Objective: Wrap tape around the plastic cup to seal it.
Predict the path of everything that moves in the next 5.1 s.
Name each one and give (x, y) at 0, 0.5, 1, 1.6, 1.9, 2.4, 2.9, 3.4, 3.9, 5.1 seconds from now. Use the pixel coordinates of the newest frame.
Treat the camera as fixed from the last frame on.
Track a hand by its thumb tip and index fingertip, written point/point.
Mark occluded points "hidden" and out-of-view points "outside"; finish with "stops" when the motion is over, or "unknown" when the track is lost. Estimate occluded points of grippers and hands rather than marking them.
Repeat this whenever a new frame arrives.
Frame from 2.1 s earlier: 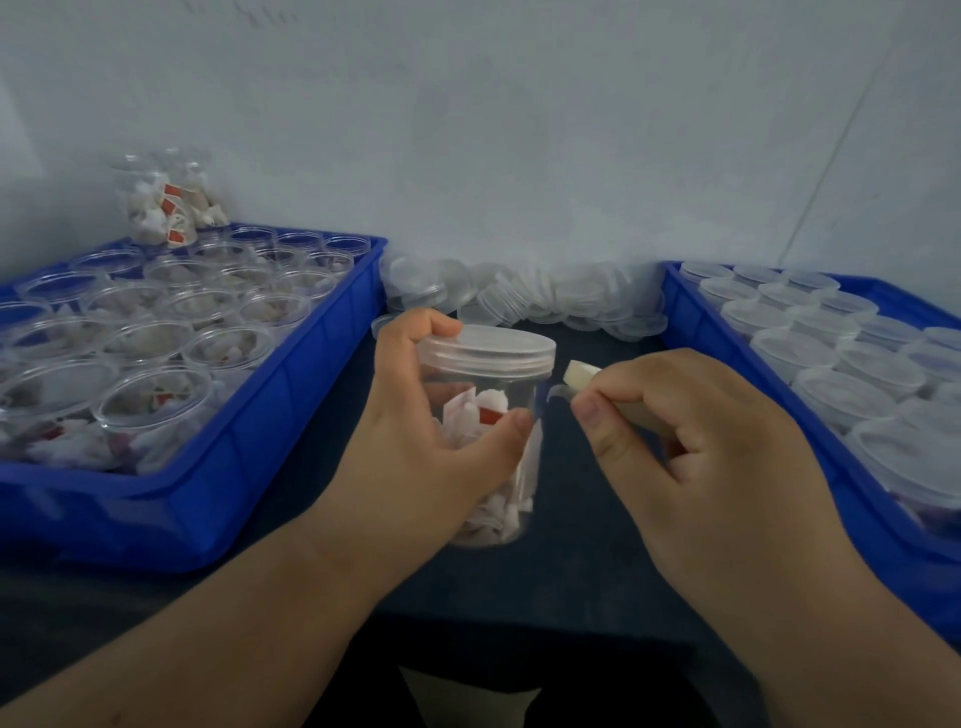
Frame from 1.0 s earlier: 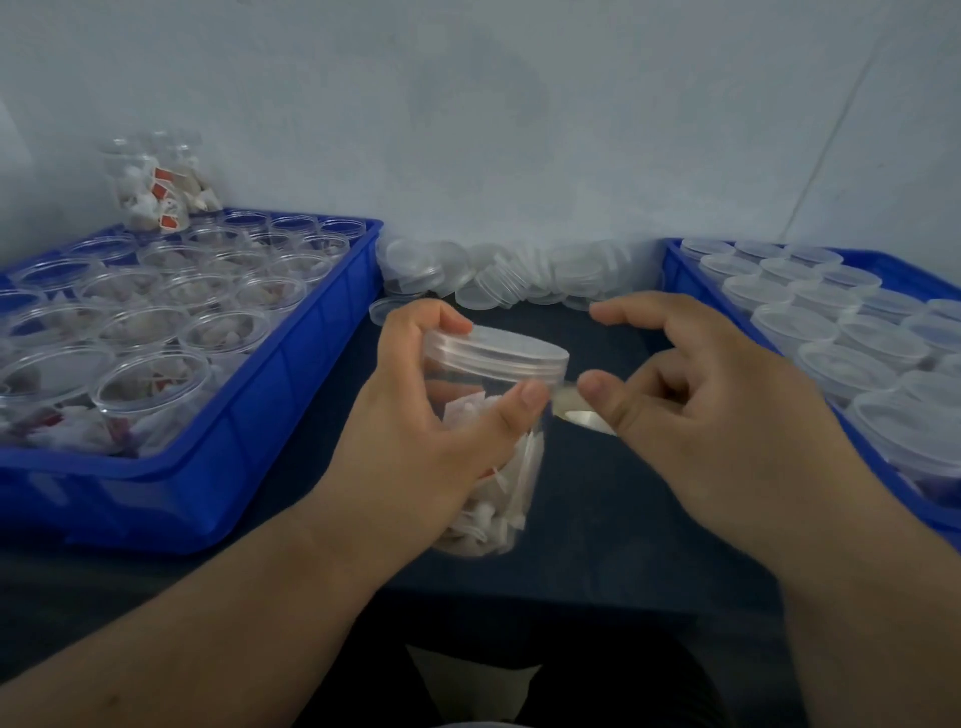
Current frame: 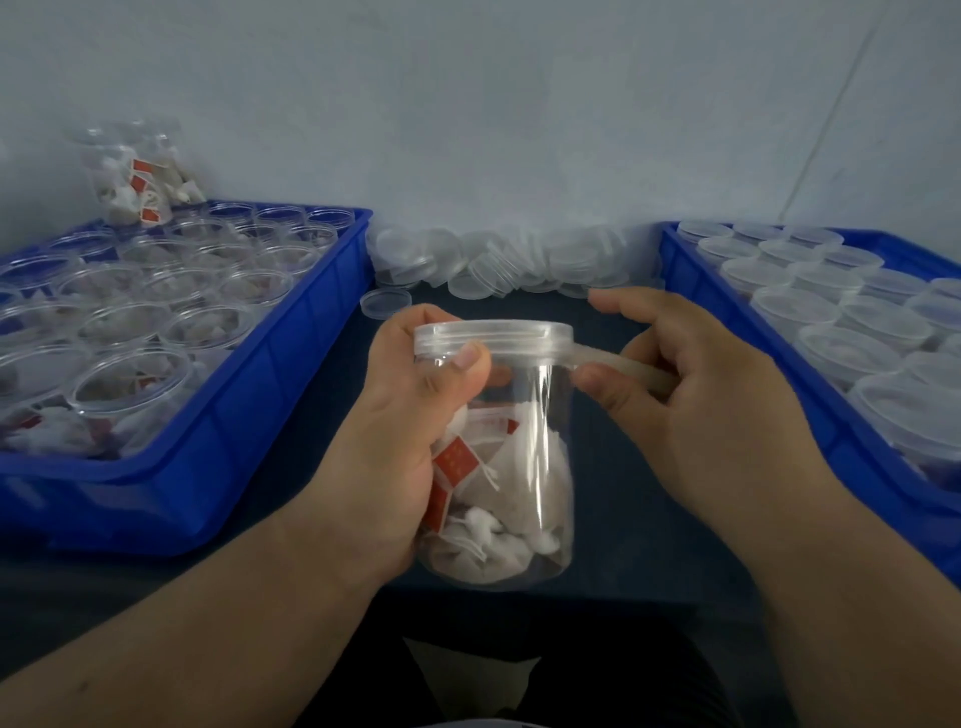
roll of clear tape: (631, 374) (607, 418) (633, 371) (632, 383) (663, 346) (626, 383) (622, 382) (604, 384) (626, 376) (645, 375)
left hand: (486, 359)/(473, 327) (488, 349)/(485, 322) (487, 359)/(468, 337) (492, 316)/(474, 316) (481, 360)/(466, 320) (493, 386)/(483, 337) (494, 347)/(518, 350) (484, 355)/(494, 361) (517, 385)/(478, 327) (519, 389)/(458, 314)
right hand: (575, 368)/(587, 290) (599, 378)/(573, 295) (628, 342)/(620, 288) (606, 347)/(604, 277) (639, 323)/(673, 238) (613, 347)/(613, 274) (585, 360)/(573, 306) (595, 367)/(584, 299) (590, 369)/(582, 285) (607, 371)/(611, 273)

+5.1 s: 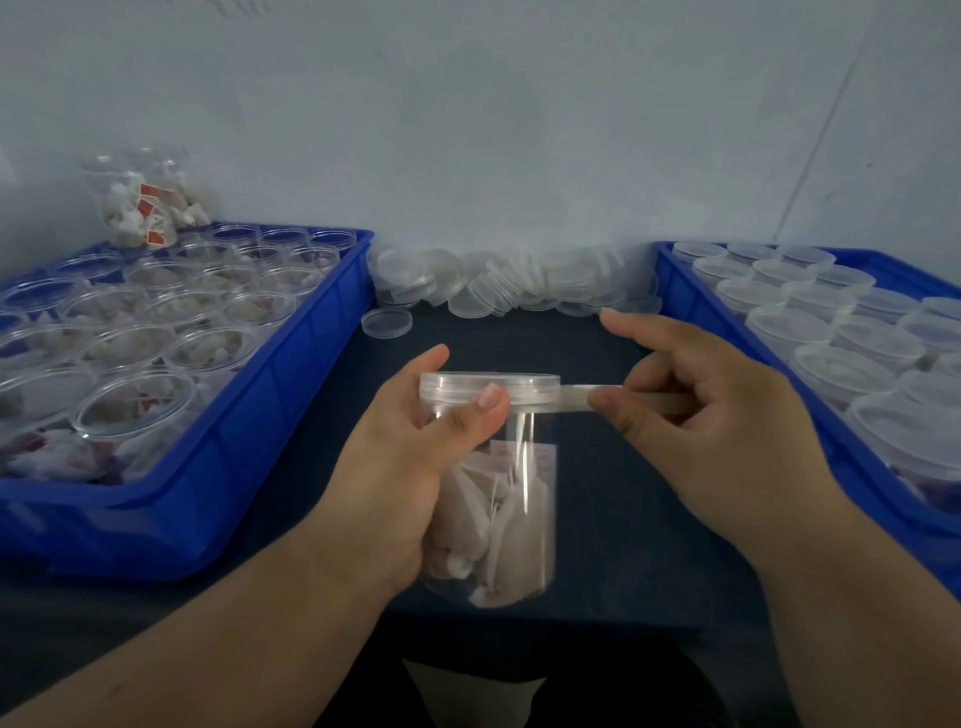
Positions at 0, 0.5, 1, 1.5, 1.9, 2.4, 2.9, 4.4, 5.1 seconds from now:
clear plastic cup of tea bags: (490, 488) (510, 486) (492, 473) (502, 488) (512, 486) (486, 500) (495, 502) (506, 502) (504, 479)
roll of clear tape: (643, 402) (634, 400) (622, 415) (638, 400) (621, 400) (609, 428) (639, 409) (649, 399) (614, 401)
left hand: (520, 417)/(460, 339) (518, 436)/(499, 368) (533, 422)/(437, 308) (525, 412)/(473, 352) (513, 396)/(543, 404) (525, 426)/(469, 359) (513, 424)/(465, 362) (528, 446)/(487, 358) (554, 472)/(455, 302)
right hand: (606, 399)/(607, 303) (583, 386)/(586, 307) (579, 399)/(564, 320) (604, 388)/(596, 305) (586, 375)/(571, 313) (556, 420)/(549, 338) (603, 403)/(595, 317) (605, 399)/(589, 307) (569, 395)/(581, 325)

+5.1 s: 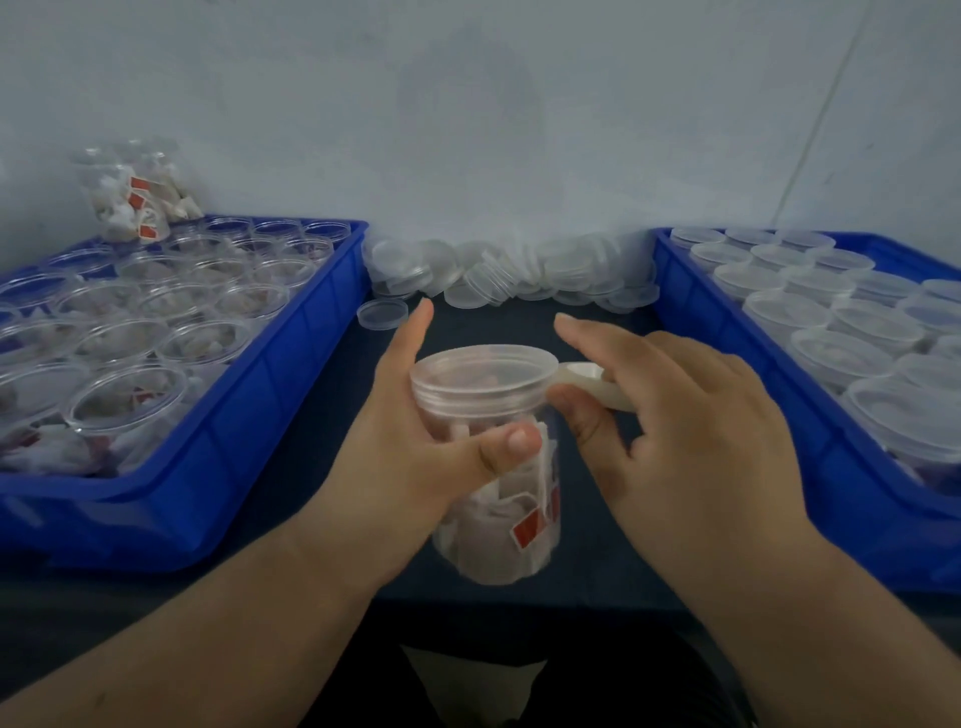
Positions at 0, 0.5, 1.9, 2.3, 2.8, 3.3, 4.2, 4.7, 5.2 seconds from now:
clear plastic cup of tea bags: (493, 465) (479, 493) (465, 458) (466, 460) (476, 400) (440, 436) (463, 511) hidden hidden
roll of clear tape: (604, 386) (618, 410) (590, 415) (596, 419) (593, 382) (580, 442) hidden hidden (595, 442)
left hand: (539, 457)/(444, 290) (513, 424)/(450, 327) (538, 441)/(459, 350) (534, 428)/(457, 361) (565, 461)/(485, 361) (441, 340)/(423, 353) (439, 378)/(475, 325) unknown
right hand: (558, 381)/(570, 310) (586, 403)/(558, 351) (539, 418)/(521, 406) (537, 413)/(524, 413) (565, 372)/(568, 400) (548, 445)/(556, 392) (516, 449)/(478, 387) unknown

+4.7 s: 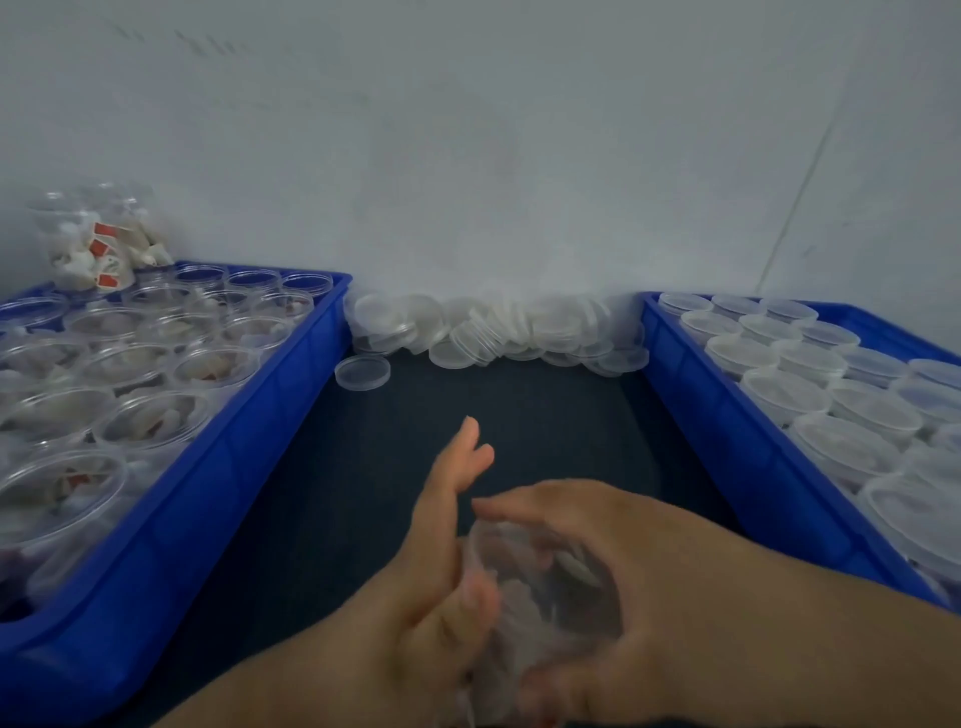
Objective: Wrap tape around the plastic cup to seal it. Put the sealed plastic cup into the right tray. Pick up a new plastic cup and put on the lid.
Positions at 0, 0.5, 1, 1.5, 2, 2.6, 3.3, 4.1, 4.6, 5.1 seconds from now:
clear plastic cup of tea bags: (83, 243) (83, 243) (83, 243) (83, 243) (83, 243) hidden hidden hidden (498, 491) hidden

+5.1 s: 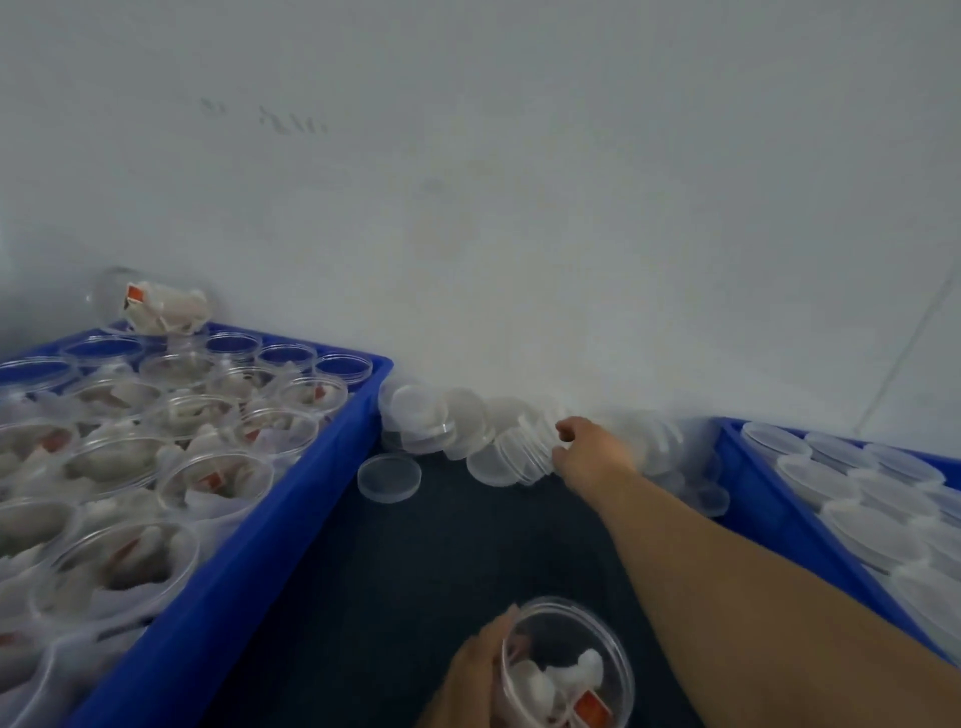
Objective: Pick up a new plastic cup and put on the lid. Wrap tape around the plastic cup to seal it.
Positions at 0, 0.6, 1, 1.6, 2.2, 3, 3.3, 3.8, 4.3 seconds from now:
clear plastic cup of tea bags: hidden hidden hidden (536, 623) (542, 633) (540, 642) (537, 641) (535, 639) (533, 647)
translucent round plastic lid: hidden hidden hidden (580, 685) (573, 689) (568, 684) (574, 689) (577, 690) (593, 665)

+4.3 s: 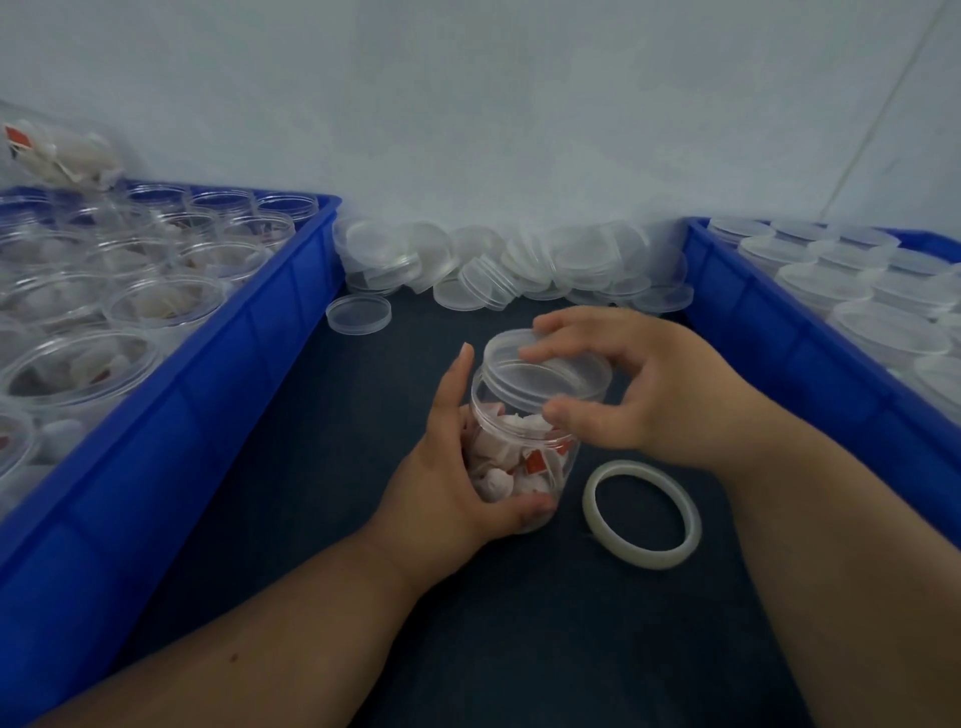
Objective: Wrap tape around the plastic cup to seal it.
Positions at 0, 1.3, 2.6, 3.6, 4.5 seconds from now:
translucent round plastic lid: (545, 368) (531, 394) (534, 396) (534, 400) (525, 413)
left hand: (552, 505)/(465, 346) (546, 503)/(476, 353) (556, 510)/(476, 347) (548, 509)/(468, 353) (566, 538)/(484, 391)
right hand: (544, 416)/(516, 351) (525, 437)/(548, 294) (508, 462)/(543, 317) (518, 458)/(542, 314) (604, 576)/(609, 513)

